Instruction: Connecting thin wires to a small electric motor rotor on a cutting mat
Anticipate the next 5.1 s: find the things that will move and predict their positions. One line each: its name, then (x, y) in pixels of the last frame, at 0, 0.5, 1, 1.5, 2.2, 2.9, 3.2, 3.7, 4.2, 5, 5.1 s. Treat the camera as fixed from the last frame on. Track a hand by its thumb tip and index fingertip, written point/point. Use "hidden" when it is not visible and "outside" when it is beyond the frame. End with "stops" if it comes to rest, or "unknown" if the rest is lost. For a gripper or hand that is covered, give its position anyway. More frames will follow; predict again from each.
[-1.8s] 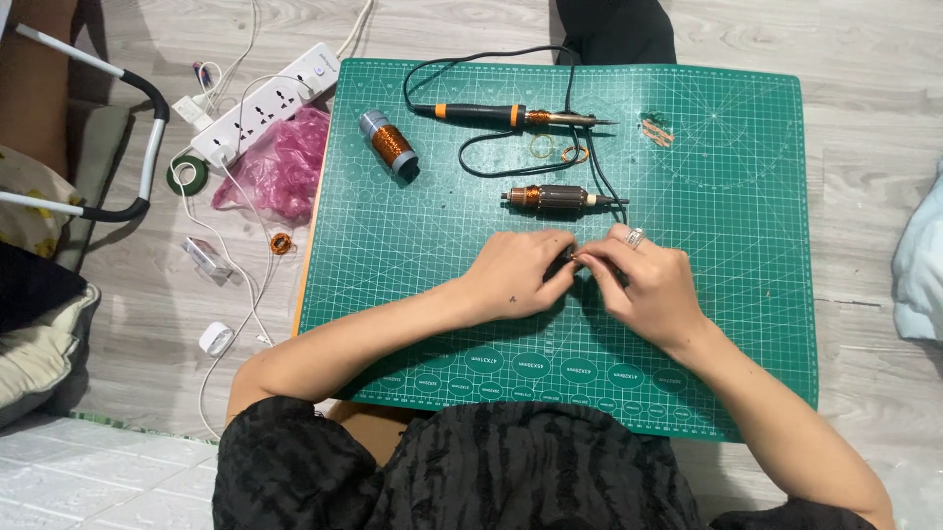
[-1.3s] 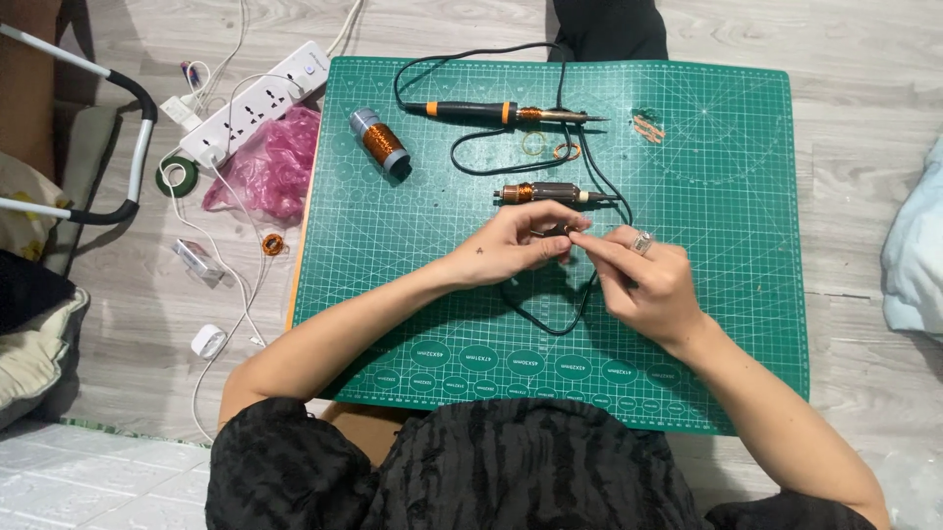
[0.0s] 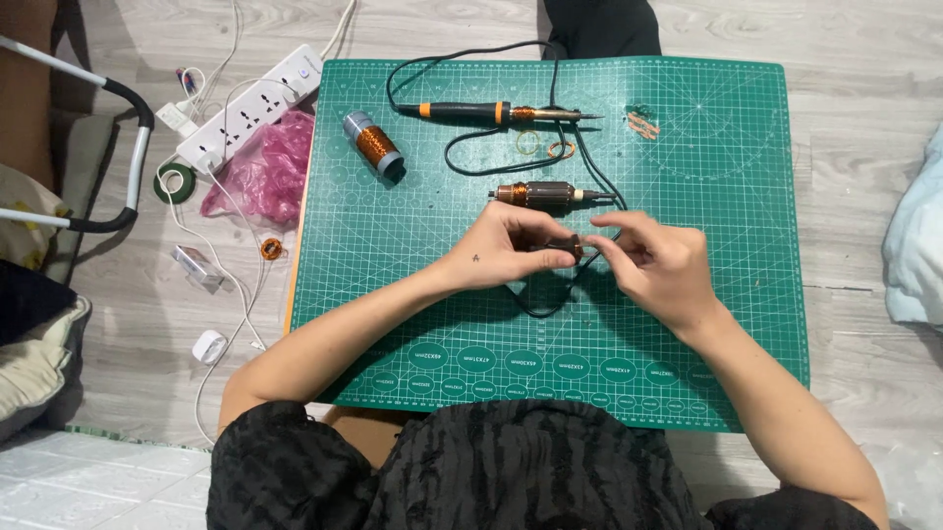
small motor rotor with copper windings: (557, 246) (549, 244) (552, 234) (554, 243) (546, 243) (542, 223) (550, 237) (552, 254) (547, 229) (550, 252) (550, 249)
left hand: (575, 260)/(581, 244) (566, 252)/(575, 228) (570, 242)/(572, 213) (570, 253)/(573, 230) (561, 249)/(568, 234) (559, 231)/(566, 201) (567, 250)/(570, 225) (572, 266)/(585, 231) (567, 237)/(576, 218) (554, 261)/(570, 232) (557, 258)/(568, 233)
right hand: (600, 232)/(593, 221) (581, 248)/(574, 245) (587, 246)/(579, 249) (592, 249)/(586, 250) (580, 236)/(573, 240) (585, 229)/(574, 225) (584, 242)/(570, 240) (594, 237)/(586, 236) (585, 244)/(572, 240) (576, 241)/(575, 238) (574, 239)/(575, 238)

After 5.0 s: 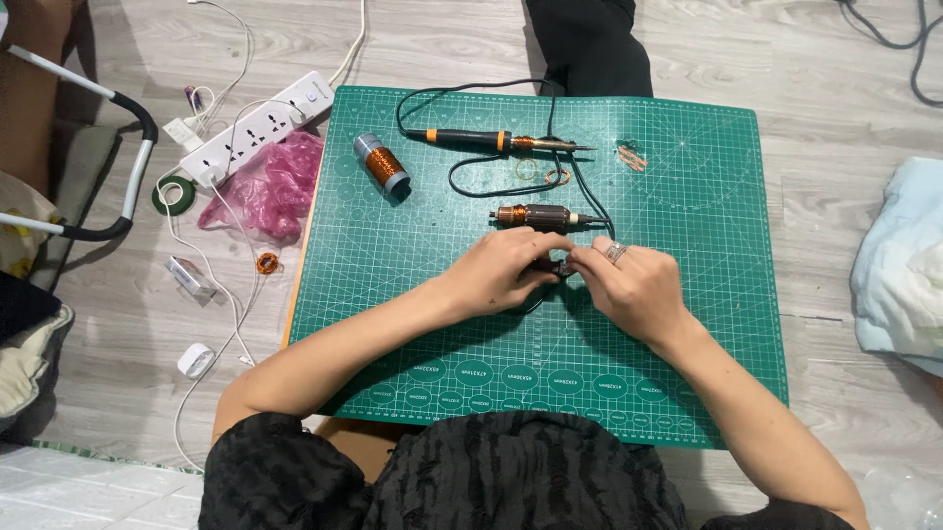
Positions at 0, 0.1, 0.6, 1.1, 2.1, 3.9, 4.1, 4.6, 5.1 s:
small motor rotor with copper windings: (551, 266) (551, 265) (539, 238) (546, 227) (552, 246) (567, 234) (563, 231) (561, 241) (560, 240)
left hand: (554, 276)/(570, 249) (557, 273)/(567, 250) (559, 244)/(565, 224) (556, 228)/(568, 208) (570, 252)/(582, 239) (591, 228)/(600, 227) (591, 227)/(601, 226) (585, 230)/(597, 229) (581, 238)/(593, 229)

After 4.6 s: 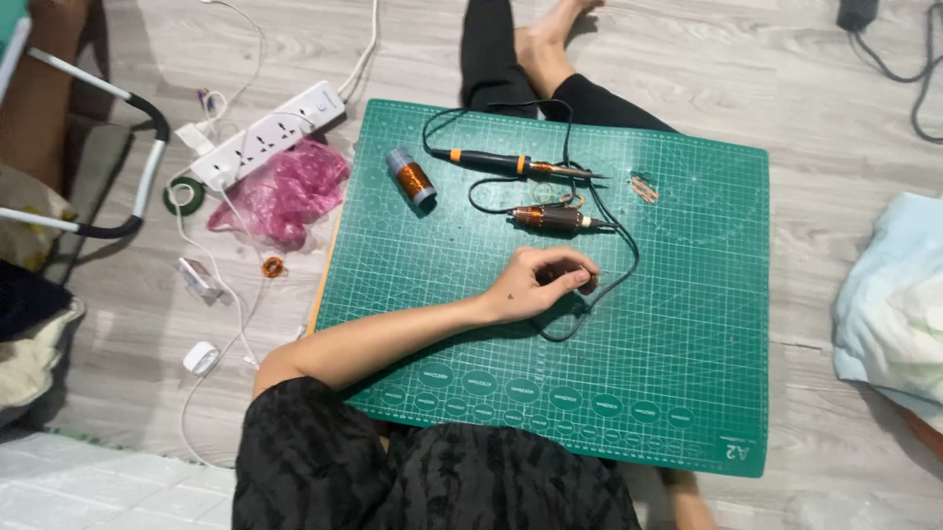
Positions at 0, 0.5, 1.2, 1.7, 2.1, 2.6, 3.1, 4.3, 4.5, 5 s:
small motor rotor with copper windings: (566, 277) (566, 275) (533, 273) (536, 279) (546, 275) (554, 280) (566, 272) (550, 249) (553, 249) (561, 276)
left hand: (589, 269)/(600, 269) (585, 275)/(597, 268) (556, 265)/(563, 257) (556, 270)/(564, 265) (559, 272)/(566, 265) (563, 278)/(572, 271) (573, 276)/(583, 261) (564, 246)/(577, 226) (560, 250)/(575, 235) (575, 284)/(589, 239)

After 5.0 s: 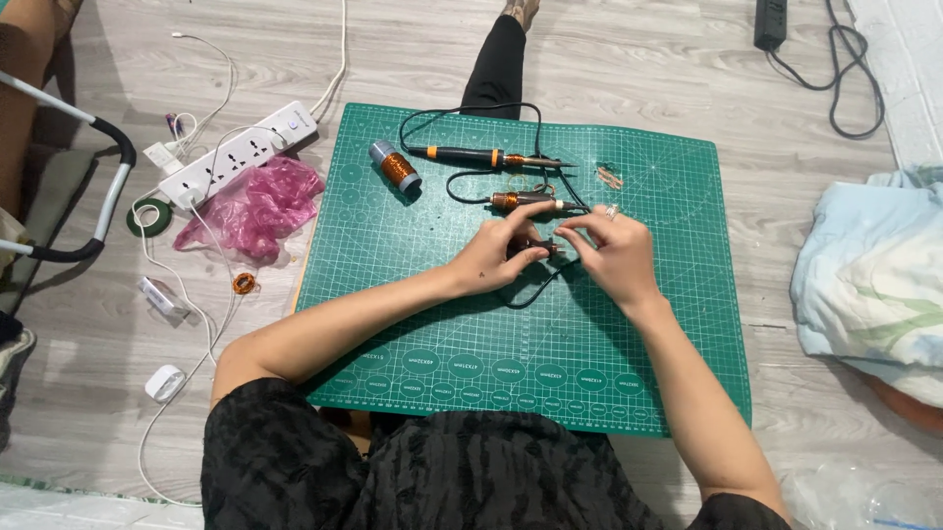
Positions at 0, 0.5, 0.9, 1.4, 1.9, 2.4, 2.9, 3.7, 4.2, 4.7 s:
small motor rotor with copper windings: (533, 246) (525, 225) (534, 258) (522, 227) (533, 251) (526, 234) (519, 220) (528, 235) (537, 246) (536, 241)
left hand: (547, 254)/(557, 208) (536, 223)/(549, 211) (549, 265)/(562, 231) (536, 224)/(545, 211) (545, 259)/(554, 227) (540, 232)/(552, 220) (527, 215)/(540, 204) (538, 233)/(545, 218) (544, 249)/(551, 231) (546, 245)/(551, 234)
right hand: (561, 229)/(560, 228) (562, 237)/(545, 235) (564, 230)/(565, 228) (561, 236)/(547, 236) (562, 230)/(562, 235) (561, 235)/(552, 235) (561, 237)/(542, 231) (552, 243)/(548, 243) (562, 234)/(558, 233) (560, 240)/(553, 239)

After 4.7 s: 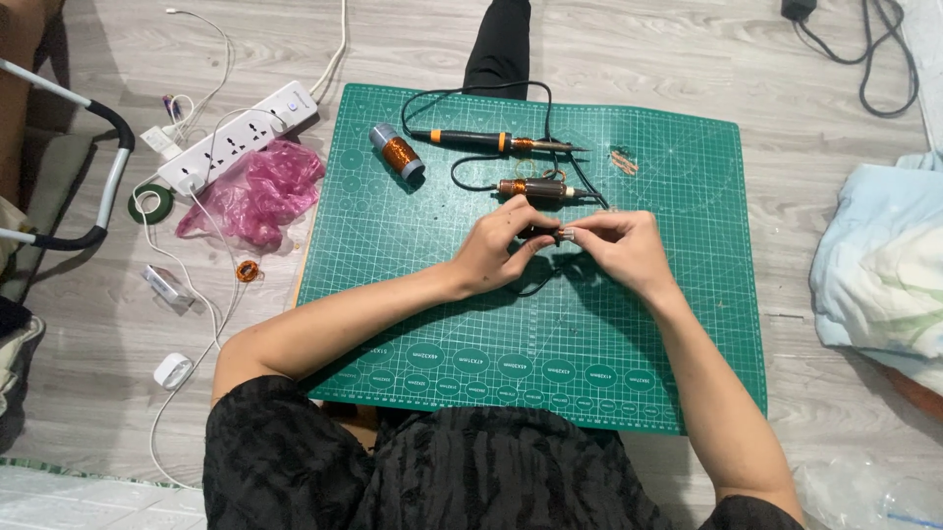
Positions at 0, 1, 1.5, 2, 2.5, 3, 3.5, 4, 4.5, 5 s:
left hand: (556, 237)/(561, 225) (557, 250)/(558, 241) (556, 239)/(560, 223) (547, 222)/(553, 207) (553, 235)/(555, 226) (556, 247)/(561, 241) (551, 239)/(558, 230) (550, 223)/(559, 213) stops

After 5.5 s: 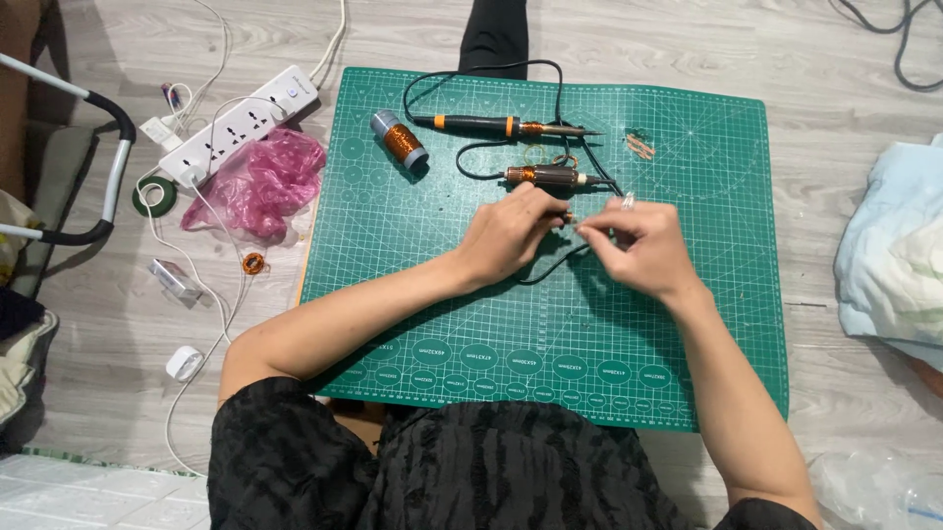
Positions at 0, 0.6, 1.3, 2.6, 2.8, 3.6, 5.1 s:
left hand: (558, 219)/(561, 214) (552, 210)/(557, 199) (555, 229)/(563, 223) (558, 224)/(557, 222) (549, 217)/(554, 202) (547, 212)/(561, 199) (561, 236)/(577, 204)
right hand: (584, 230)/(577, 232) (569, 241)/(563, 239) (581, 235)/(568, 236) (577, 235)/(573, 238) (566, 246)/(560, 248) (582, 228)/(570, 203) (584, 231)/(574, 226)

